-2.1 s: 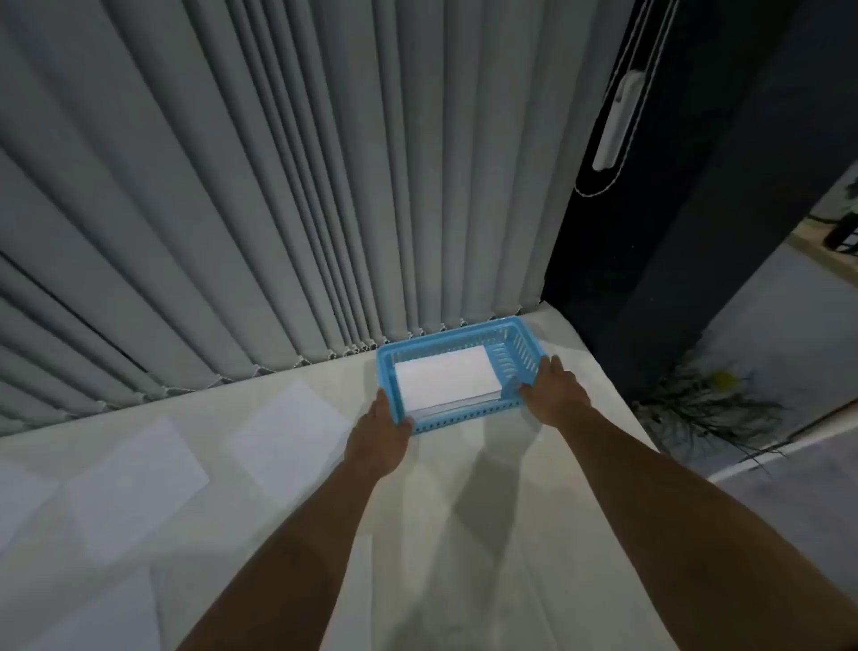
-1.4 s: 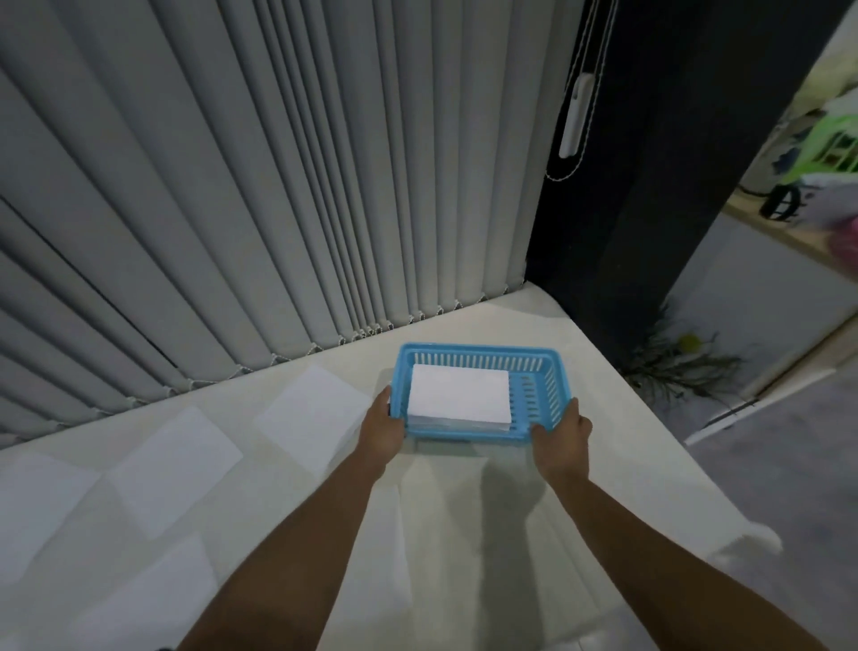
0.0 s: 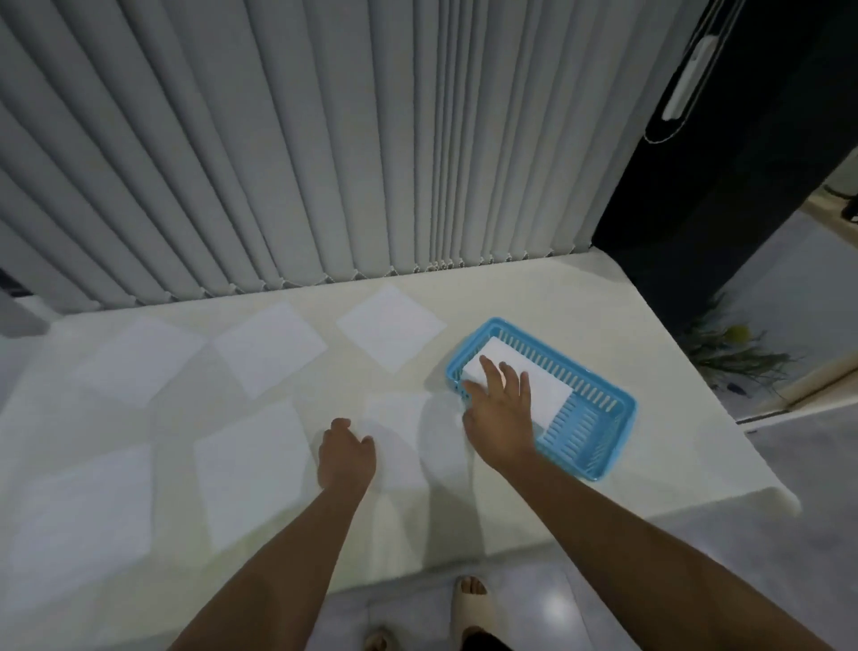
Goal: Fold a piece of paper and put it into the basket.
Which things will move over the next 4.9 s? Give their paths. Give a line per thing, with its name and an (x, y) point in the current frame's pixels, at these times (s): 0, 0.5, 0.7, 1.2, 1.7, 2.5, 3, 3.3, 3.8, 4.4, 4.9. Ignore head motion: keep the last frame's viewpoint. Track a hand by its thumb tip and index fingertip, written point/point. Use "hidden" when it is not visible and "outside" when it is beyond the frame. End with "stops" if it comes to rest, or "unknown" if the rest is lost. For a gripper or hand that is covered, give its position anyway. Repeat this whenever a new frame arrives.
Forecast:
white paper sheet: (413, 439) (413, 439) (410, 458) (408, 450) (412, 450) (411, 449) (401, 360) (458, 348) (519, 373) (519, 384) (516, 382)
left hand: (367, 438)/(348, 424) (370, 461)/(353, 446) (364, 459)/(364, 452) (372, 447)/(370, 440) (401, 457)/(392, 427) (406, 432)/(394, 434) (398, 366)/(399, 359) (417, 332)/(427, 337) (457, 325)/(466, 338) (457, 349)/(476, 351) (456, 350)/(474, 352)
right hand: (472, 408)/(467, 379) (393, 406)/(370, 393) (395, 402)/(353, 393) (417, 389)/(410, 396) (427, 426)/(396, 406) (444, 440)/(434, 407) (423, 387)/(421, 396) (478, 371)/(479, 386) (554, 390)/(553, 396) (556, 405)/(551, 410) (557, 399)/(551, 404)

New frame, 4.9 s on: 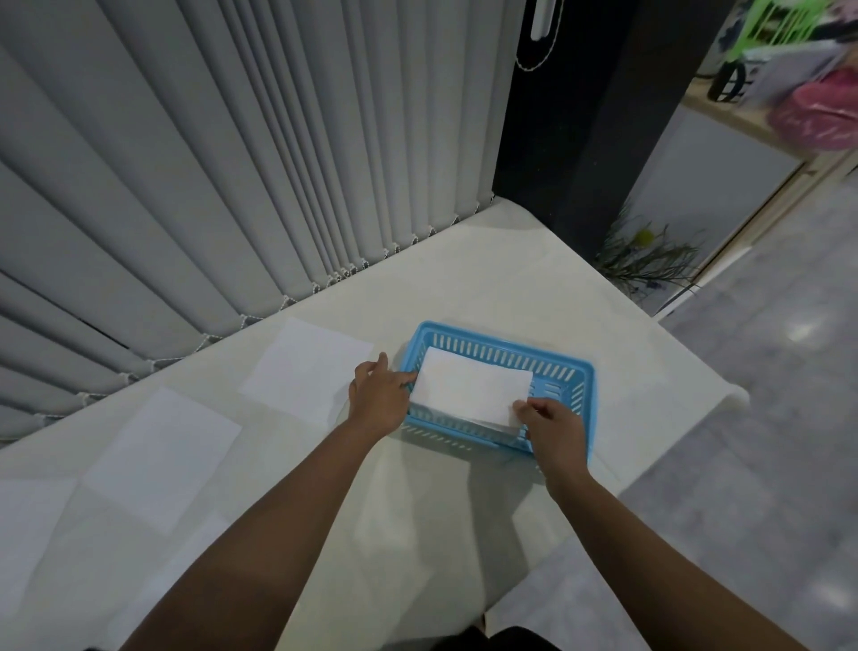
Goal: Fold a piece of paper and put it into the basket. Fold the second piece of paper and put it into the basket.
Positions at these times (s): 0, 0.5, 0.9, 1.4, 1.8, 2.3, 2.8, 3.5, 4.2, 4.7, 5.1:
white paper sheet: (306, 372) (306, 372) (306, 372) (306, 372) (306, 372) (306, 372) (307, 377) (314, 369) (326, 374) (303, 347) (385, 356)
left hand: (395, 381)/(415, 371) (397, 381)/(412, 367) (403, 376)/(414, 357) (445, 390)/(439, 352) (441, 386)/(432, 348) (280, 384)/(260, 365) (270, 378)/(249, 359) (295, 376)/(292, 370) (307, 375)/(300, 379) (317, 364)/(316, 353) (359, 356)/(369, 354)
right hand: (520, 400)/(516, 408) (521, 398)/(517, 402) (516, 414)/(521, 403) (483, 413)/(499, 373) (485, 405)/(499, 365) (367, 348)/(365, 318) (303, 338)/(288, 318) (359, 356)/(342, 356) (361, 350)/(346, 341) (344, 358)/(354, 367) (431, 372)/(440, 385)

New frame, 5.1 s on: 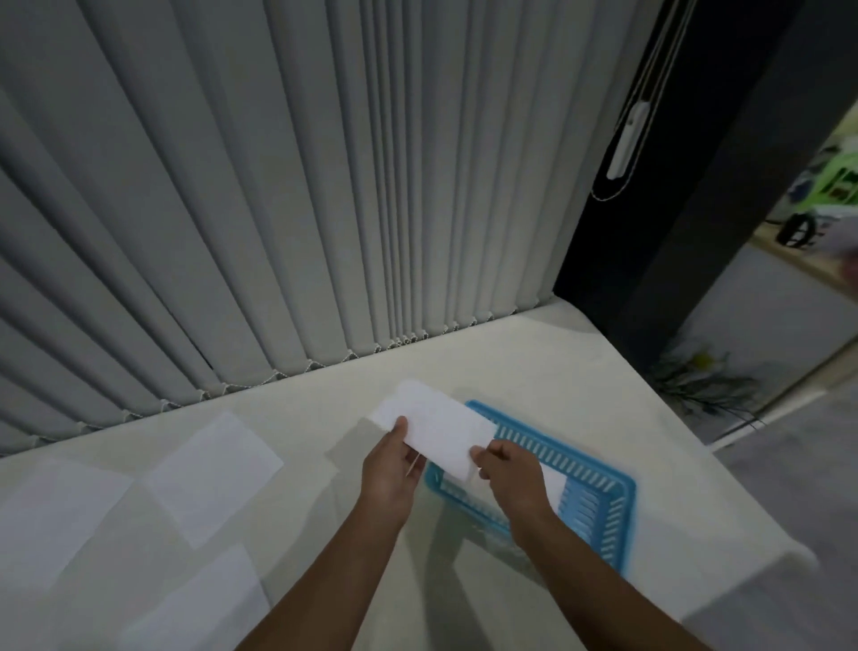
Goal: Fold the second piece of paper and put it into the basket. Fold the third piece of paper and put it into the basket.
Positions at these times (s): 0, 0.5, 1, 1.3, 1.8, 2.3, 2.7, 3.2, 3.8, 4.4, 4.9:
blue plastic basket: (534, 486) (534, 486) (534, 486) (534, 486) (534, 486) (534, 486) (534, 486) (483, 482) (384, 506) stops
white paper sheet: (433, 425) (505, 474) (507, 477) (505, 477) (355, 501) stops
white paper sheet: (198, 607) (198, 607) (198, 607) (198, 607) (198, 607) (198, 607) (198, 607) (198, 607) (198, 607) (198, 607) (213, 649)
left hand: (410, 421)/(418, 421) (433, 435)/(445, 430) (426, 451)/(451, 443) (429, 455)/(453, 448) (445, 445)/(452, 423) (491, 479)/(482, 432) (445, 432)/(437, 431) (399, 445)/(397, 439) (295, 469)/(294, 463) (160, 597)/(150, 571) (148, 632)/(154, 596)
right hand: (474, 451)/(479, 466) (550, 493)/(554, 498) (560, 496)/(558, 501) (557, 495)/(555, 500) (567, 483)/(576, 475) (517, 506)/(538, 465) (602, 499)/(642, 499) (539, 482)/(559, 478) (437, 508)/(477, 497) (296, 575)/(297, 528) (218, 580)/(204, 544)

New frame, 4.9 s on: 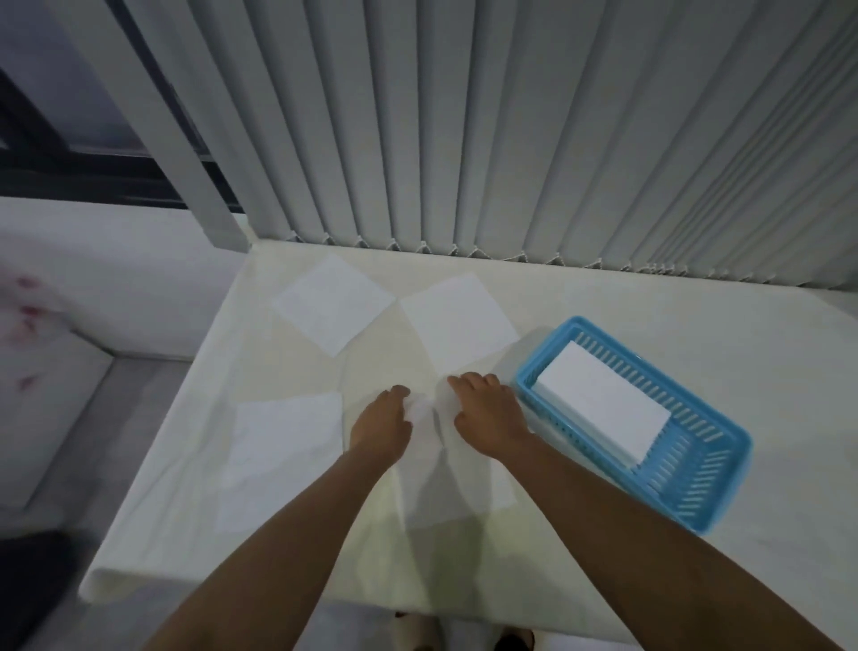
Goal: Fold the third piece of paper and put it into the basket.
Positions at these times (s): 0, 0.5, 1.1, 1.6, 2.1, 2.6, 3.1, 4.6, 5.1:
white paper sheet: (449, 456) (445, 475) (438, 486) (441, 418) (456, 422) (585, 388) (614, 401) (602, 398) (601, 403)
left hand: (405, 419)/(407, 395) (412, 482)/(419, 466) (441, 454)/(431, 432) (425, 424)/(427, 419) (428, 404)/(435, 404) (529, 361)/(531, 366) (509, 352)/(540, 348) (519, 357)/(543, 359) (529, 358)/(546, 347)
right hand: (464, 407)/(453, 374) (487, 453)/(477, 448) (468, 485)/(486, 475) (485, 461)/(479, 489) (466, 446)/(461, 441) (635, 425)/(632, 431) (671, 435)/(674, 444) (664, 427)/(666, 434) (663, 437)/(675, 427)

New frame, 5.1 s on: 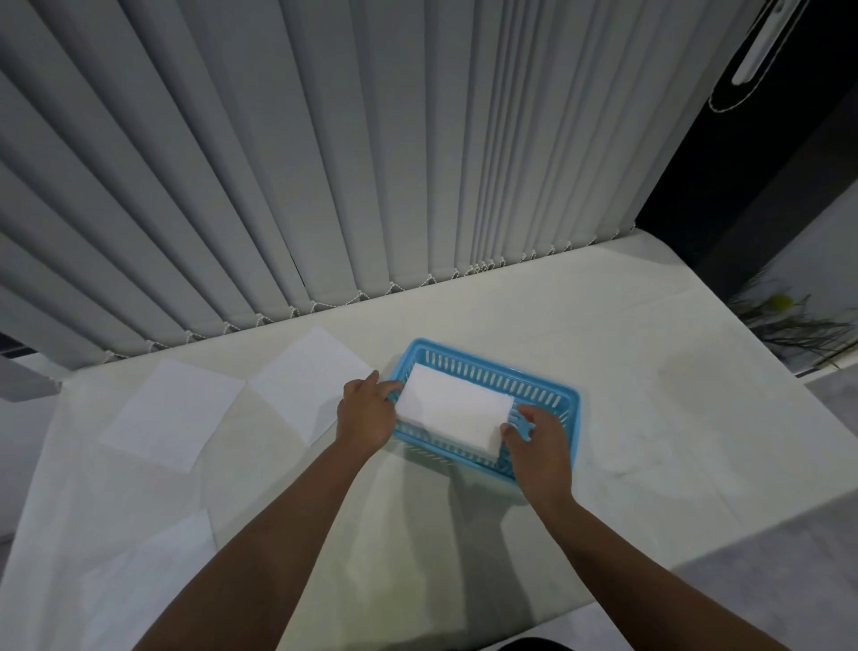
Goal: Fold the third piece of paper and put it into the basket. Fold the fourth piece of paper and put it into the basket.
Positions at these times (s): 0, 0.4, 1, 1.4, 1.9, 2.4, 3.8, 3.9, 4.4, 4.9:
white paper sheet: (310, 383) (310, 383) (310, 383) (310, 383) (310, 380) (321, 379) (344, 368) (359, 374) (455, 384) (466, 412)
left hand: (380, 396)/(396, 377) (431, 405)/(420, 370) (330, 381)/(313, 360) (287, 378)/(276, 364) (278, 368)/(278, 361) (318, 392)/(312, 397) (357, 374)/(355, 361) (365, 378)/(369, 369) (406, 373)/(409, 371) (389, 384)/(404, 383)
right hand: (507, 423)/(517, 409) (469, 436)/(483, 398) (404, 371)/(412, 340) (330, 352)/(324, 332) (317, 337)/(306, 336) (362, 366)/(355, 376) (375, 379)/(375, 389) (393, 382)/(394, 382) (494, 396)/(499, 404) (515, 422)/(516, 438)

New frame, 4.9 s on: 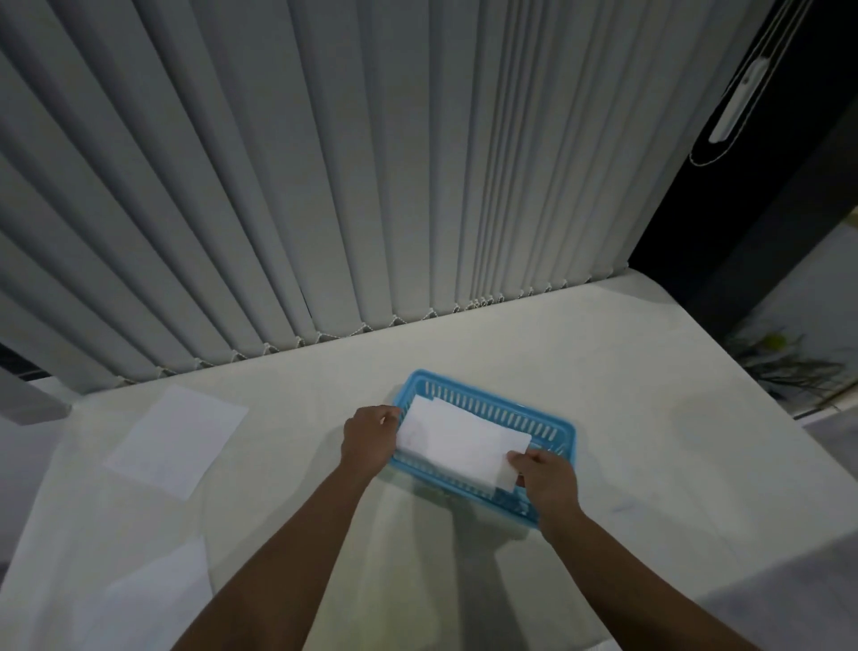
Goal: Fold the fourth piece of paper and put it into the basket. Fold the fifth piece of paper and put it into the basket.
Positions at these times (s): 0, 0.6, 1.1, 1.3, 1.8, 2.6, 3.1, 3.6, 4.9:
blue plastic basket: (483, 447) (483, 447) (483, 447) (483, 447) (483, 447) (483, 447) (483, 447) (458, 446) (305, 517)
white paper sheet: (463, 442) (451, 435) (449, 433) stops
left hand: (389, 414)/(403, 414) (364, 414)/(399, 409) (371, 417)/(401, 410) (371, 418)/(402, 415) (374, 423)/(404, 419) (441, 427)/(437, 392) (407, 409)/(390, 383) (364, 396)/(376, 402) (165, 524)/(163, 498)
right hand: (511, 454)/(512, 470) (502, 438)/(506, 453) (499, 436)/(499, 452) (499, 438)/(500, 453) (496, 439)/(495, 453) (459, 450)/(482, 426) (511, 444)/(540, 421) (511, 441)/(540, 430) (257, 534)/(304, 479)

